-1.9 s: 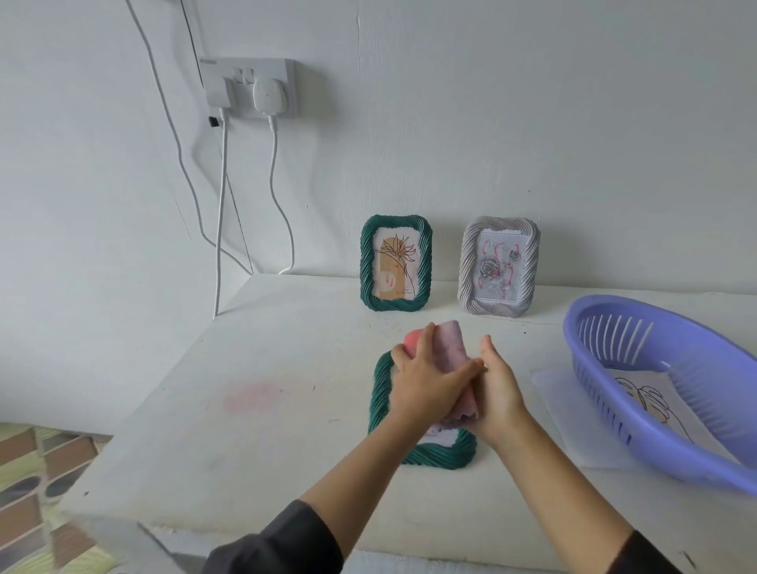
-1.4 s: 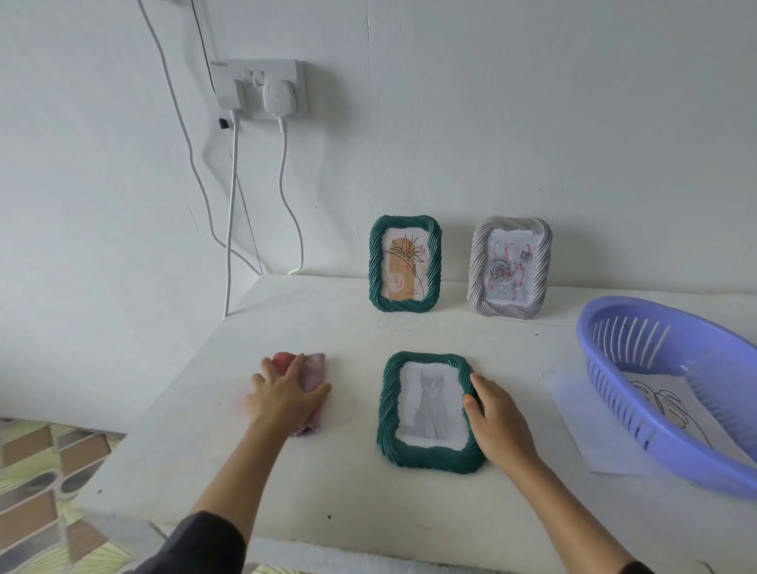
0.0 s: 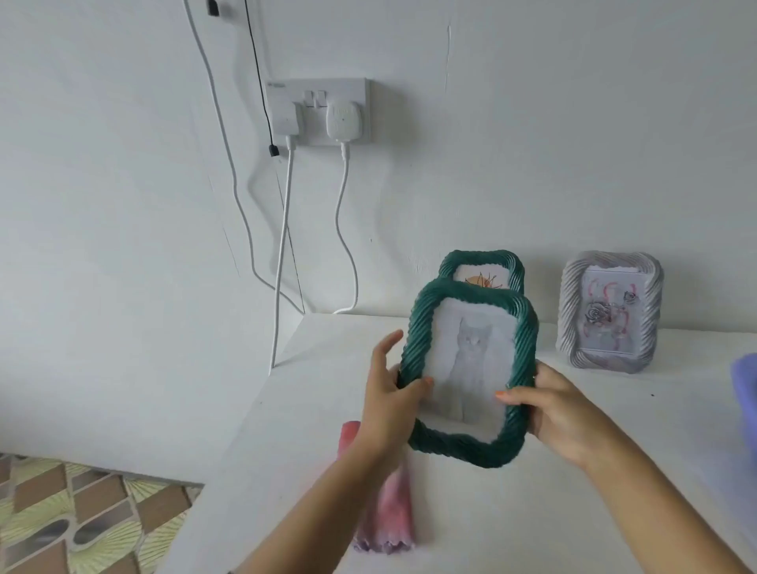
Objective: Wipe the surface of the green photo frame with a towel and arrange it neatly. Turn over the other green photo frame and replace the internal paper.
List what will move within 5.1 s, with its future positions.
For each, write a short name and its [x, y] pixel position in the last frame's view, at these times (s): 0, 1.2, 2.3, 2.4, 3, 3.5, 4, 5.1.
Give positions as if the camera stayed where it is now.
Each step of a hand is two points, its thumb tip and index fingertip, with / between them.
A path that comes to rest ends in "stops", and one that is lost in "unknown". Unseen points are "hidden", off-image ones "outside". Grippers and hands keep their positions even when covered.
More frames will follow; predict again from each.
green frame with cat picture: [468, 372] [371, 299] stops
green photo frame: [481, 270] [481, 270] [481, 270] [481, 270] [481, 270] [479, 309] [552, 361] [555, 485]
paper with orange flower drawing: [481, 277] [481, 277] [481, 277] [481, 277] [481, 277] [479, 309] [546, 360] hidden
left hand: [427, 382]/[411, 334] [349, 318]/[344, 299] [341, 328]/[336, 307] [341, 327]/[335, 306] [409, 311]/[409, 278] [441, 340]/[442, 289] [501, 370]/[500, 354] [492, 448]/[502, 438]
right hand: [486, 403]/[485, 366] [394, 340]/[395, 320] [395, 346]/[406, 317] [394, 345]/[406, 318] [481, 326]/[480, 308] [516, 326]/[519, 283] [595, 362]/[594, 310] [579, 508]/[563, 477]

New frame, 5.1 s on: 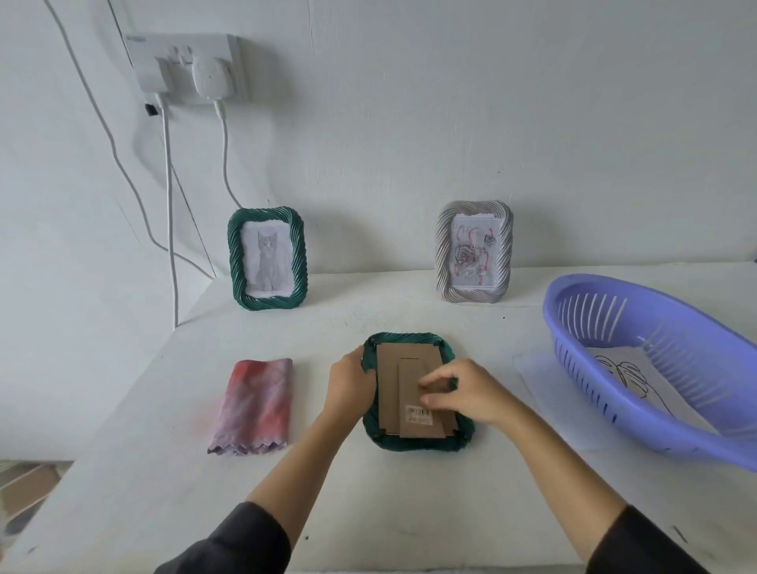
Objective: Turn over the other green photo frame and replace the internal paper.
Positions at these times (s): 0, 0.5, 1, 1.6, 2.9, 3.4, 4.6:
left hand: [364, 368]/[376, 361] [371, 339]/[372, 330] [379, 339]/[378, 337] [378, 332]/[375, 337] [393, 445]/[392, 433] [387, 414]/[388, 408] [391, 376]/[386, 362]
right hand: [419, 400]/[415, 382] [447, 343]/[440, 334] [435, 337]/[431, 339] [436, 333]/[430, 336] [448, 452]/[450, 443] [452, 435]/[449, 423] [451, 388]/[448, 375]

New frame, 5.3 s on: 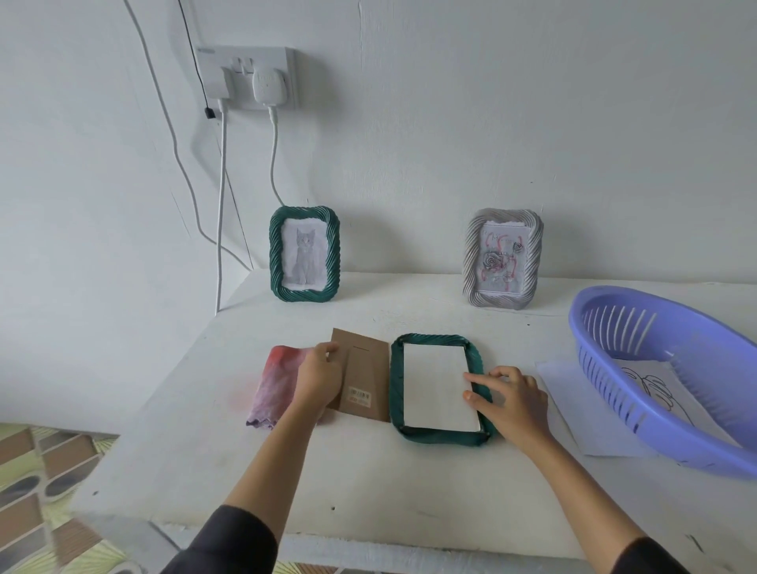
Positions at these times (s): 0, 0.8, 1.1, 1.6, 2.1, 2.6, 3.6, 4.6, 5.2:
paper with orange flower drawing: [438, 387] [438, 387] [438, 387] [441, 374] [564, 390] [596, 400] [608, 420] [608, 420] hidden
paper with leaf drawing: [665, 396] [665, 396] [665, 396] [665, 396] [665, 396] [665, 396] [668, 397] hidden [450, 384]
purple plastic basket: [668, 379] [668, 379] [668, 379] [668, 379] [718, 381] [732, 378] [687, 384] stops
left hand: [329, 356]/[333, 341] [392, 363]/[392, 369] [422, 382]/[401, 368] [412, 363]/[409, 364] [536, 390]/[527, 382] [580, 399]/[562, 387] [619, 355]/[601, 329] [609, 297]/[620, 316] [411, 356]/[410, 351]
right hand: [465, 393]/[463, 375] [464, 393]/[462, 373] [464, 392]/[462, 373] [513, 369]/[514, 337] [631, 372]/[648, 358] [631, 372]/[662, 372] [694, 423]/[709, 418] [631, 318]/[629, 327] [478, 382]/[477, 368]

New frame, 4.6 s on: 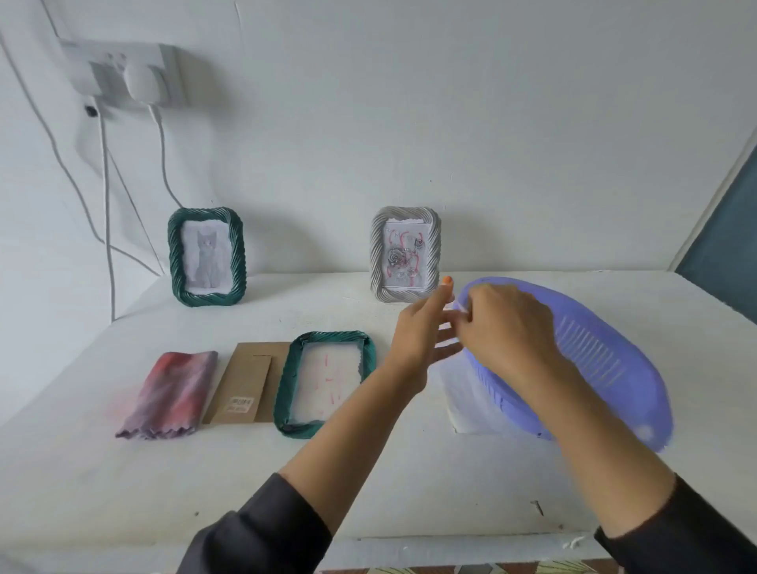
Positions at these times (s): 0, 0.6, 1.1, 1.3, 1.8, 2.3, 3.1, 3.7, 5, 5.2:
brown cardboard frame backing: [248, 382] [248, 382] [248, 382] [248, 382] [248, 382] [255, 385] [314, 359] [333, 373] [330, 380] [330, 380]
paper with leaf drawing: hidden [286, 377] [280, 372] [279, 371] [261, 368] [222, 384] [222, 384] [222, 384] hidden hidden
left hand: [453, 285]/[464, 302] [297, 353]/[300, 348] [303, 370]/[300, 360] [303, 373]/[299, 358] [297, 365]/[294, 356] [263, 378]/[233, 354] [317, 345]/[291, 326] [329, 361]/[306, 342] [288, 372]/[290, 366] [291, 397]/[294, 386]
right hand: [466, 303]/[468, 312] [364, 374]/[364, 361] [355, 370]/[358, 359] [354, 369]/[357, 357] [358, 370]/[359, 356] [357, 372]/[356, 358] [341, 363]/[339, 343] [359, 376]/[361, 362] [362, 387]/[370, 390] [360, 404]/[369, 406]

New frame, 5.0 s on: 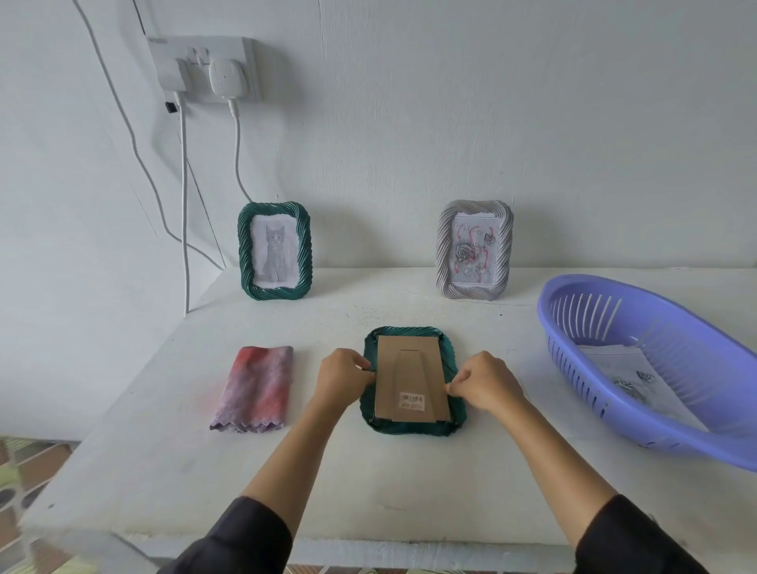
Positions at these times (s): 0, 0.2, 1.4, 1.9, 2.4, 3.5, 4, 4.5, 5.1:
green photo frame: [412, 380] [412, 380] [410, 381] [409, 381] [412, 382] [411, 388] [411, 386] [412, 383] [440, 360]
brown cardboard frame backing: [412, 379] [411, 379] [410, 383] [409, 382] [411, 380] [410, 384] [411, 383] [411, 381] [435, 367]
left hand: [370, 370]/[369, 364] [375, 395]/[374, 383] [382, 416]/[383, 415] [376, 414]/[380, 412] [365, 339]/[370, 337] [384, 333]/[386, 335] [381, 326]/[382, 327] [361, 363]/[369, 345] [394, 297]/[397, 292]
right hand: [447, 387]/[454, 391] [445, 404]/[454, 407] [442, 410]/[450, 418] [446, 409]/[448, 417] [450, 348]/[445, 349] [444, 335]/[435, 339] [443, 333]/[432, 338] [449, 375]/[442, 360] [429, 311]/[432, 318]

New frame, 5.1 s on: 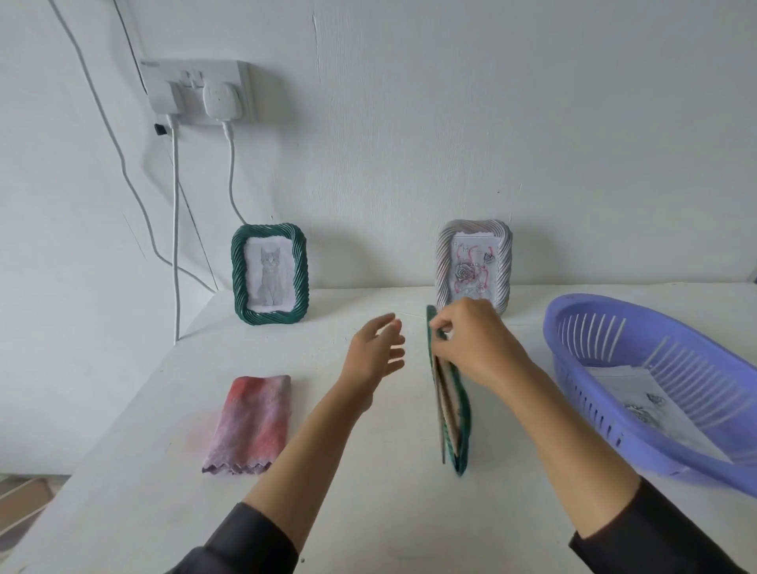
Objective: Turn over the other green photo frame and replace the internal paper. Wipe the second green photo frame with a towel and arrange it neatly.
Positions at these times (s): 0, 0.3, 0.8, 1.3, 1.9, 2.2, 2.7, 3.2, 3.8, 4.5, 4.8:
pink and purple towel: [250, 424] [250, 424] [250, 424] [248, 430] [345, 386] [416, 363] [424, 395] [440, 385] [427, 421] [439, 396] [427, 397]
green photo frame: [450, 391] [404, 414] [407, 428] stops
paper with leaf drawing: hidden [397, 405] [401, 416] [393, 434] stops
left hand: [397, 323]/[399, 317] [373, 368]/[378, 343] [364, 398]/[371, 388] [302, 392]/[241, 360] [364, 352]/[324, 339] [366, 337]/[344, 326] [365, 385]/[366, 365] stops
right hand: [435, 338]/[440, 347] [432, 360]/[426, 349] [436, 392]/[442, 363] [437, 391]/[443, 366] [395, 350]/[409, 333] [414, 351]/[418, 340] [414, 405]/[385, 380] [436, 392]/[400, 370] [429, 431]/[392, 429] [459, 385]/[416, 387] [419, 404]/[390, 396]

